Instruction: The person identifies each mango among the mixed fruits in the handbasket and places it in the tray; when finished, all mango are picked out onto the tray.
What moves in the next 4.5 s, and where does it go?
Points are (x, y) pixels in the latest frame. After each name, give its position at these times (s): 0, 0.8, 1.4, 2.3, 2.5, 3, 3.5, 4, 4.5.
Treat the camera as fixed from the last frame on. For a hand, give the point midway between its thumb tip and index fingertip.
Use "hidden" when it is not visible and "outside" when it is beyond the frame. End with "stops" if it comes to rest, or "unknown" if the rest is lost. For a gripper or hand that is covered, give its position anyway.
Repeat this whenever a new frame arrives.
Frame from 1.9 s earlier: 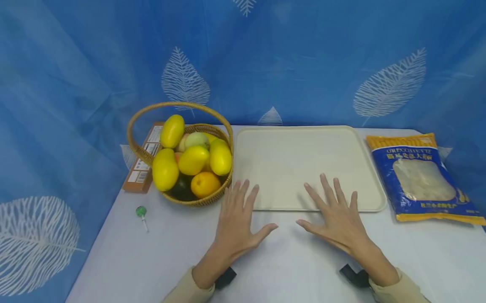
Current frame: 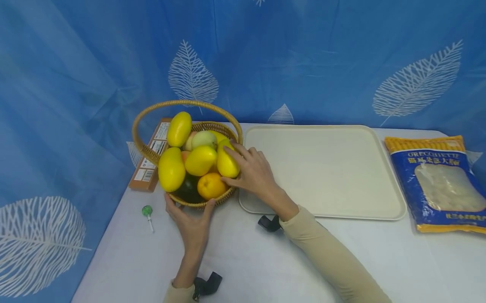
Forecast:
yellow mango: (228, 158) (227, 158) (264, 125) (264, 146) (264, 146) (262, 146) stops
right hand: (224, 164) (227, 163) (266, 131) (265, 149) (265, 149) (263, 145) (231, 158) (204, 165) (206, 161)

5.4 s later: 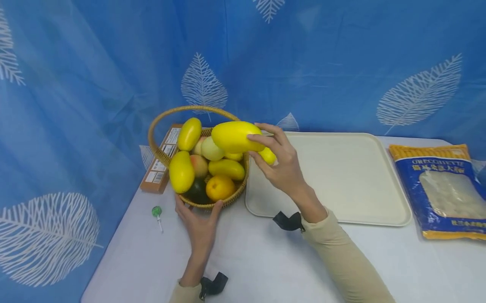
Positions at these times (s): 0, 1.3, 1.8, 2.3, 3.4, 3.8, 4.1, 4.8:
yellow mango: (238, 137) (290, 145) (290, 148) (292, 147) stops
right hand: (251, 144) (298, 144) (294, 151) (292, 147) (236, 160) (190, 176) (181, 176) (174, 175)

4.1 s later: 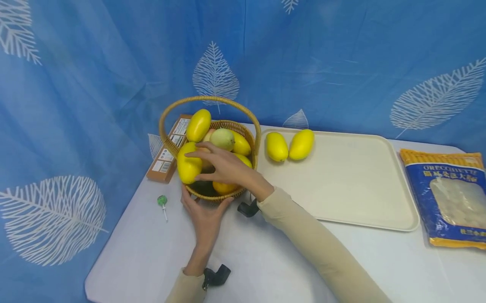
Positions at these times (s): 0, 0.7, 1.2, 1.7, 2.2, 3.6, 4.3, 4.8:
yellow mango: (189, 162) (189, 161) (189, 159) (191, 156) (229, 142) (244, 153) (270, 139) (329, 126)
right hand: (191, 168) (184, 167) (185, 167) (189, 164) (232, 152) (240, 161) (274, 154) (332, 133)

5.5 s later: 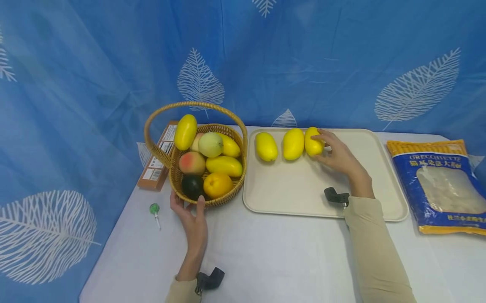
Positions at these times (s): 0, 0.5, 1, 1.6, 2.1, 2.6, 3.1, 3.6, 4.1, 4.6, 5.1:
yellow mango: (185, 132) (185, 132) (185, 132) (185, 132) (183, 132) (184, 131) (182, 132) (178, 137) (212, 157) (262, 177) (262, 182)
right hand: (316, 148) (315, 141) (239, 169) (188, 154) (174, 142) (176, 141) (175, 143) (173, 153) (214, 174) (264, 190) (263, 193)

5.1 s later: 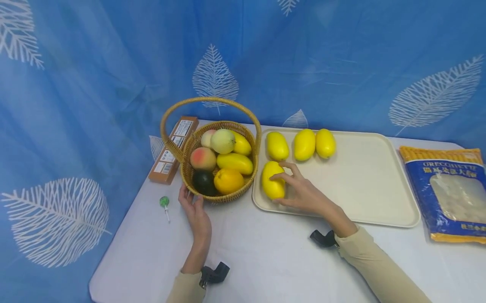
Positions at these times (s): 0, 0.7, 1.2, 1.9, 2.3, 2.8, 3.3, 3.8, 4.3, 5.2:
right hand: (274, 191) (276, 194) (275, 192) (234, 178) (224, 175) (220, 173) (223, 174) (221, 173) (227, 170) (227, 169)

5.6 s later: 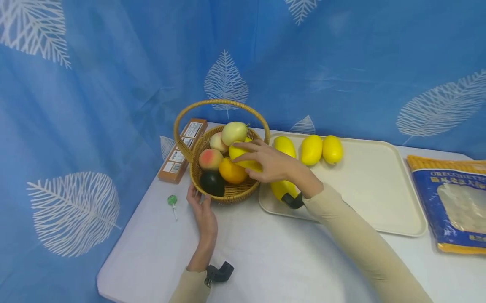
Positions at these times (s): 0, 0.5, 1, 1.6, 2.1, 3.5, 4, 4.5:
yellow mango: (246, 157) (287, 152) (317, 176) (311, 182) (307, 182) stops
pale green round fruit: (235, 134) (233, 157) stops
right hand: (242, 166) (285, 166) (314, 186) (307, 191) (308, 191) (224, 154) (224, 150) (227, 148)

